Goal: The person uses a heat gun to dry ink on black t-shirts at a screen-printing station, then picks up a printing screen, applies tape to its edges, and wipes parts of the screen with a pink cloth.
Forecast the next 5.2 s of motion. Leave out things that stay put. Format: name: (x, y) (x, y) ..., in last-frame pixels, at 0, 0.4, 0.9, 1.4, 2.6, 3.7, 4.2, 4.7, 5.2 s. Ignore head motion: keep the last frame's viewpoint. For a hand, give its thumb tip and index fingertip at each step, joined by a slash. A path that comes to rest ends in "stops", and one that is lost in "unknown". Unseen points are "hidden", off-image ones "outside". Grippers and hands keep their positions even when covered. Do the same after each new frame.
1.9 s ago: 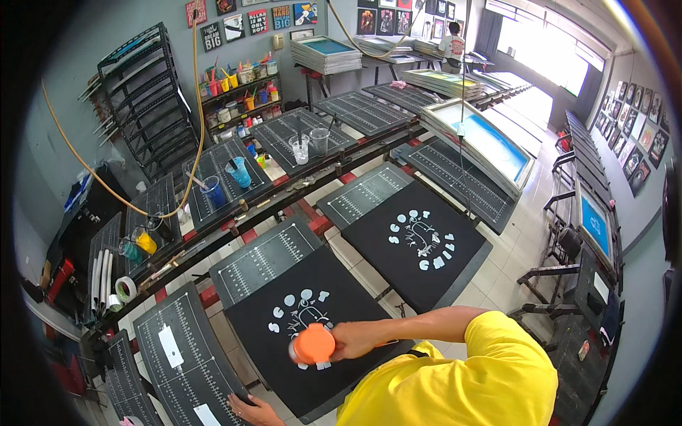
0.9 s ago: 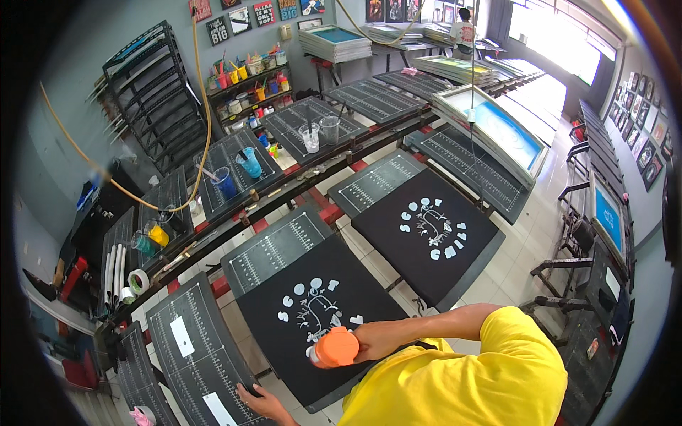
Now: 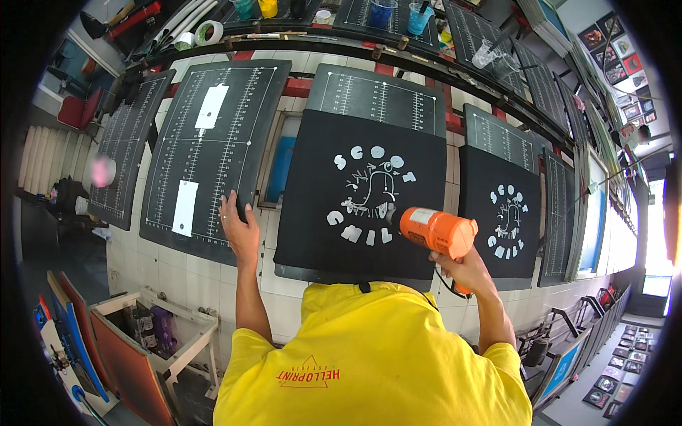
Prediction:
orange heat gun: (437, 231) (438, 223) (416, 209) (412, 191) (496, 295) (574, 271) (567, 235) stops
left hand: (246, 206)/(232, 192) (246, 206)/(232, 191) (247, 205)/(232, 191) (248, 205)/(233, 191) (231, 203)/(225, 192) (454, 248)/(452, 236) (483, 266)/(482, 256) stops
right hand: (433, 252)/(437, 239) (427, 251)/(431, 236) (408, 235)/(412, 220) (406, 210)/(409, 206) (473, 311)/(477, 300) (556, 277)/(570, 274) (556, 245)/(565, 240) (557, 238)/(566, 235) (553, 247)/(565, 243)

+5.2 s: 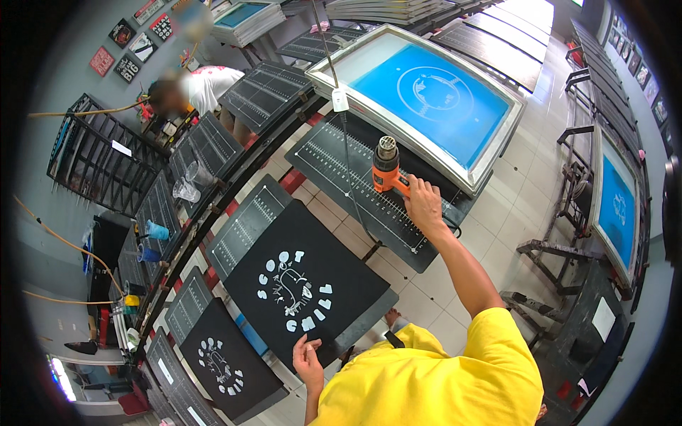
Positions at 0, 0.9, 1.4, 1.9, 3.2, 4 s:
left hand: (309, 346)/(307, 336) (315, 338)/(315, 334) (312, 323)/(293, 311) (326, 332)/(310, 318) (309, 315)/(294, 303) (244, 365)/(232, 362)
right hand: (407, 200)/(411, 177) (433, 249)/(433, 236) (438, 311)/(438, 306) (461, 343)/(464, 341) (460, 333)/(463, 331) (460, 312)/(463, 311)

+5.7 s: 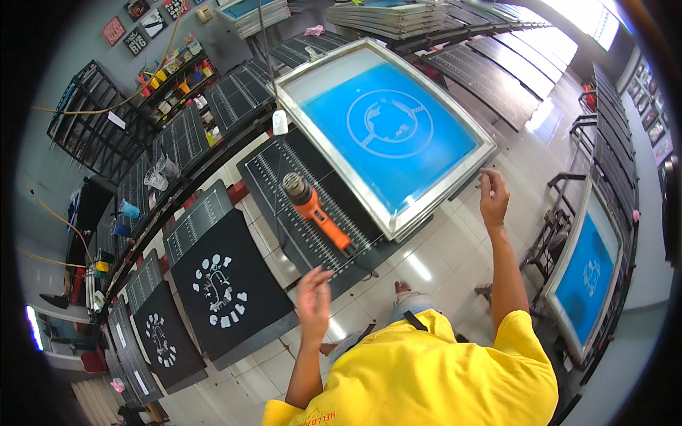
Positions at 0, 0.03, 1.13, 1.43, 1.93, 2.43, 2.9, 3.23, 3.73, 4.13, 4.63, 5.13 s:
blue printing screen with circular design: (384, 122) (384, 122) (395, 110) (441, 105) (507, 122) (250, 190) (197, 311) (184, 337) (166, 335) (162, 335) (161, 338) (162, 332)
left hand: (324, 287)/(318, 269) (344, 277)/(337, 257) (388, 199)/(358, 189) (425, 202)/(392, 181) (430, 274)/(394, 232) (256, 380)/(215, 368) (219, 401)/(208, 395) (202, 407)/(197, 402) (177, 397)/(173, 392) (168, 388)/(165, 383) (159, 383)/(156, 377) (161, 378)/(159, 373)
right hand: (484, 175)/(481, 171) (486, 164)/(485, 161) (480, 113)/(486, 105) (540, 136)/(542, 133) (599, 207)/(606, 200) (506, 205)/(519, 177) (296, 283)/(296, 263) (247, 314)/(247, 296) (224, 319)/(226, 309) (214, 338)/(216, 328) (217, 349)/(217, 341) (213, 339)/(214, 331)

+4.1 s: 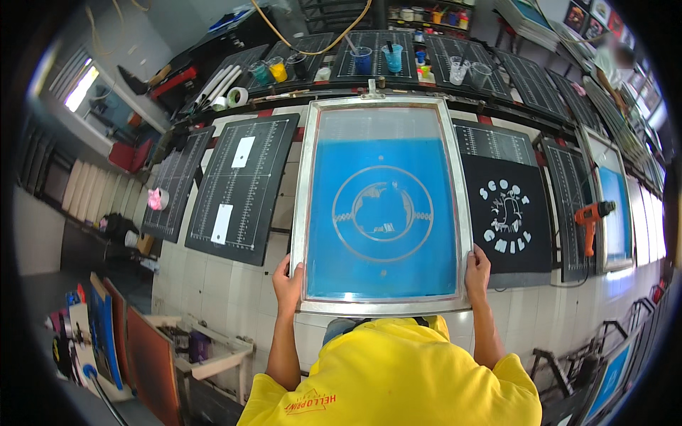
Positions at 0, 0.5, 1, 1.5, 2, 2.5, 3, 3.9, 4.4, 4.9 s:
blue printing screen with circular design: (382, 202) (371, 204) (370, 198) (369, 198) (367, 199) (367, 201) (367, 201) stops
left hand: (300, 266)/(294, 256) (282, 249)/(280, 239) (287, 245)/(283, 236) (284, 243)/(283, 235) (279, 243)/(281, 235) (279, 242)/(282, 234) (278, 241)/(281, 237) (274, 240)/(279, 248) (274, 240)/(276, 242) (269, 239)/(271, 235)
right hand: (471, 254)/(472, 244) (452, 264)/(455, 256) (451, 251)/(454, 244) (448, 250)/(451, 244) (447, 250)/(450, 244) (449, 250)/(450, 245) (449, 246)/(449, 243) (445, 244)/(445, 243) (445, 244)/(445, 242) (450, 241)/(451, 235)

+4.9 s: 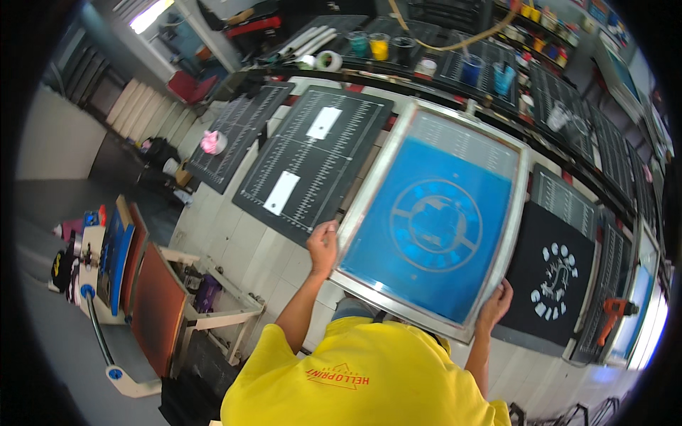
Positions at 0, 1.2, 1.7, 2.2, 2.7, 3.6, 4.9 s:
clear tape roll with green core: (328, 61) (329, 62) (338, 63) (325, 86) (329, 263) (369, 296) (397, 329)
left hand: (330, 227)/(333, 223) (342, 75)/(336, 70) (344, 72)/(339, 71) (325, 75)/(333, 76) (331, 258)/(348, 252) (356, 303)/(364, 286) (386, 330)/(397, 322)
right hand: (501, 287)/(503, 280) (415, 335)/(422, 330) (398, 322)/(407, 317) (378, 245)/(387, 237) (333, 259)/(338, 248) (397, 299)/(398, 284) (423, 328)/(423, 316)

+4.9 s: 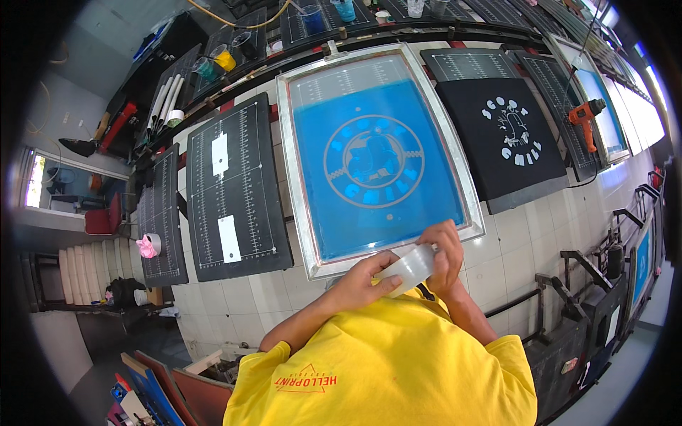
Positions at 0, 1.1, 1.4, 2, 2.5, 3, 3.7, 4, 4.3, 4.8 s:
clear tape roll with green core: (408, 269) (389, 253) (308, 241) (252, 231) stops
pink cloth: (146, 246) (146, 246) (146, 246) (146, 246) (146, 246) (146, 246) (147, 252) (146, 249) (226, 253) (319, 176)
left hand: (401, 279)/(405, 264) (399, 283)/(394, 257) (323, 257)/(314, 242) (294, 250)/(275, 232) (334, 283)/(302, 245) (336, 282)/(306, 244) (150, 252)/(145, 242) (147, 244)/(149, 248) (209, 264)/(209, 250) (312, 280)/(291, 248)
right hand: (431, 250)/(422, 241) (413, 262)/(405, 235) (382, 241)/(377, 229) (327, 219)/(333, 212) (330, 218)/(334, 212) (337, 220)/(343, 214) (324, 226)/(326, 224) (302, 254)/(303, 247) (244, 262)/(242, 235) (321, 173)/(325, 162)

